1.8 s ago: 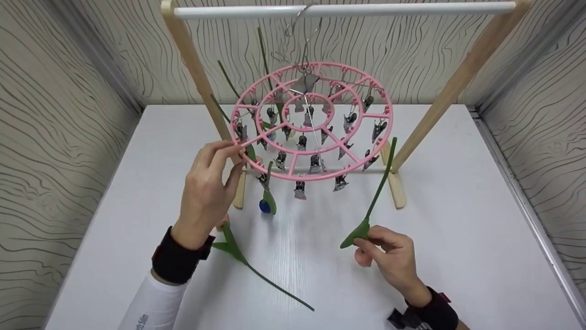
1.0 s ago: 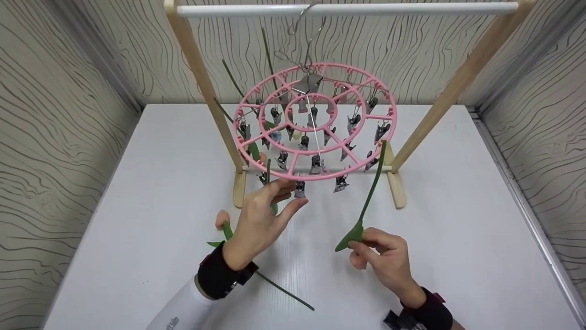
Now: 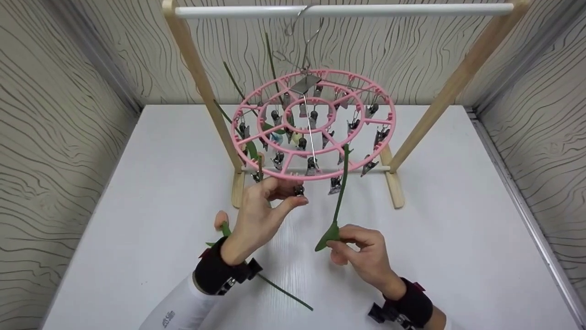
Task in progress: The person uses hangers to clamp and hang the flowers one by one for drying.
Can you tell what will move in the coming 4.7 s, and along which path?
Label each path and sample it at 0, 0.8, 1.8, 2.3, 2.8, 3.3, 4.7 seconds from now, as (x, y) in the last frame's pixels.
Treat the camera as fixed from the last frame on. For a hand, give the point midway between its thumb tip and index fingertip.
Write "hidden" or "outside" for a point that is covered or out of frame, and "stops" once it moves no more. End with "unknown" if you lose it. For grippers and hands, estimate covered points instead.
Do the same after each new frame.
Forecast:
peach tulip with green stem: (335, 223) (313, 213) (308, 210) (301, 207) (283, 203) (278, 193) (268, 186)
peach tulip with green stem: (257, 273) (257, 273) (257, 273) (257, 273) (257, 273) (257, 273) (248, 265)
left hand: (313, 201) (310, 206) (311, 204) (306, 200) (291, 198) (282, 195) (262, 271)
right hand: (337, 248) (318, 238) (313, 235) (309, 234) (319, 238) (322, 242) (354, 243)

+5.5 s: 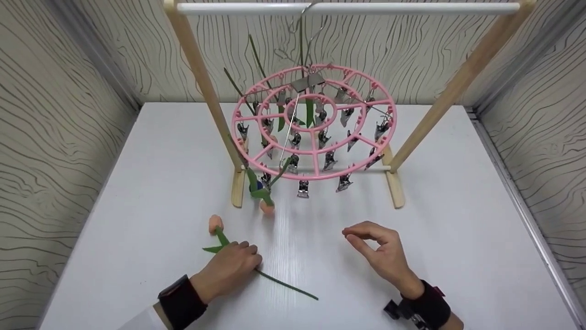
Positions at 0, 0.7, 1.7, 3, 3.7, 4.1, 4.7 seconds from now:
peach tulip with green stem: (250, 266) (283, 246) (314, 221) (341, 221) (333, 219) (329, 216) (321, 211)
left hand: (260, 273) (293, 257) (322, 233) (317, 198) (321, 202) (322, 203) (323, 208)
right hand: (354, 242) (353, 239) (324, 245) (342, 239) (336, 237) (332, 233) (324, 227)

